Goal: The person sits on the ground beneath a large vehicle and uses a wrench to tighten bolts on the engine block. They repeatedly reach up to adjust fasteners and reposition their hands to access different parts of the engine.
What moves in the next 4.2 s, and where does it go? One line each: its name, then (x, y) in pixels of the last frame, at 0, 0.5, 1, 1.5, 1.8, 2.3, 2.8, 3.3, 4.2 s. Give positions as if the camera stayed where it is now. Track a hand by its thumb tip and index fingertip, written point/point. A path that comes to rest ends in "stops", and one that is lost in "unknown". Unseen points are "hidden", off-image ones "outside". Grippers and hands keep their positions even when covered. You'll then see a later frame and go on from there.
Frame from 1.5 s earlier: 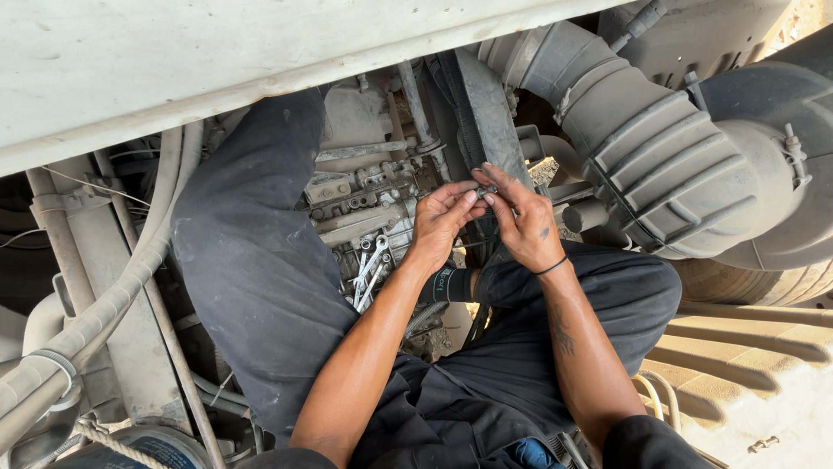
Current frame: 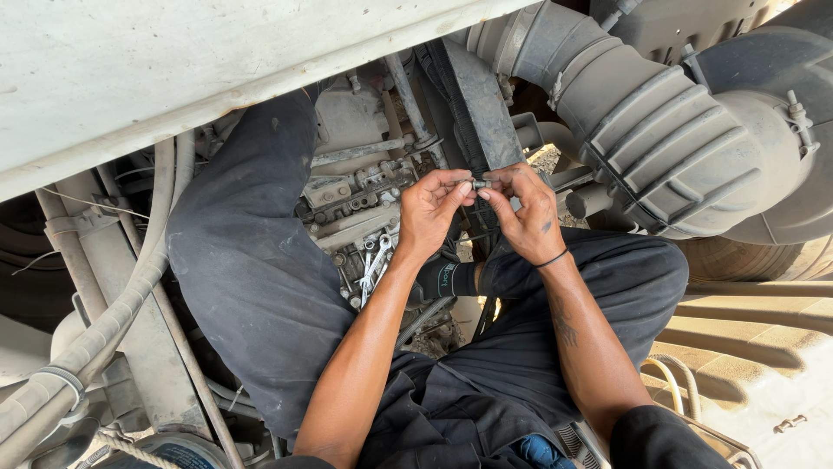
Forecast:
right hand: (482, 192)/(489, 179) (490, 188)/(497, 173) (483, 194)/(489, 180) (484, 195)/(491, 179) (485, 193)/(491, 180) (516, 171)/(502, 202) (514, 176)/(500, 206) (489, 197)/(495, 191) (484, 193)/(491, 198)

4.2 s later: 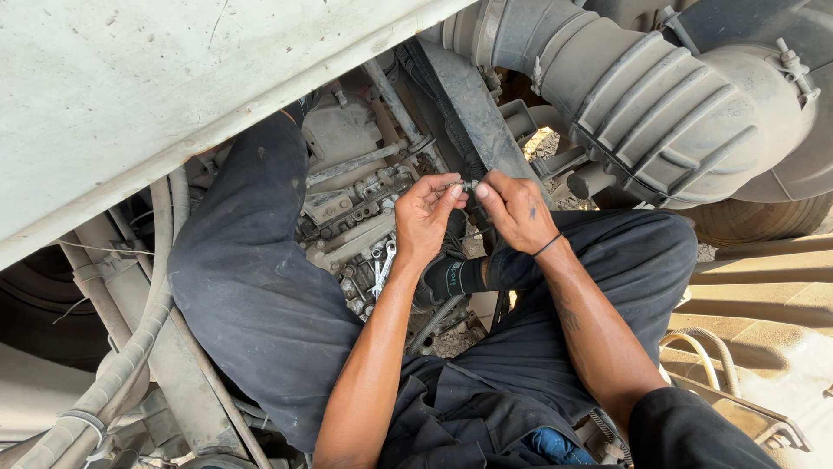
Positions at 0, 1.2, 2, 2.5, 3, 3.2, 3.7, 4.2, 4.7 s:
small metal bolt: (467, 185) hidden (819, 426) (823, 418) (828, 407) (828, 407) (828, 407) hidden hidden
left hand: (456, 189)/(458, 177) (449, 201)/(439, 194) (378, 175)/(381, 166) unknown
right hand: (475, 188)/(485, 191) (500, 177)/(497, 178) (814, 427)/(817, 434) outside outside/(820, 404) outside outside (655, 190)/(732, 102) (460, 169)/(431, 183)

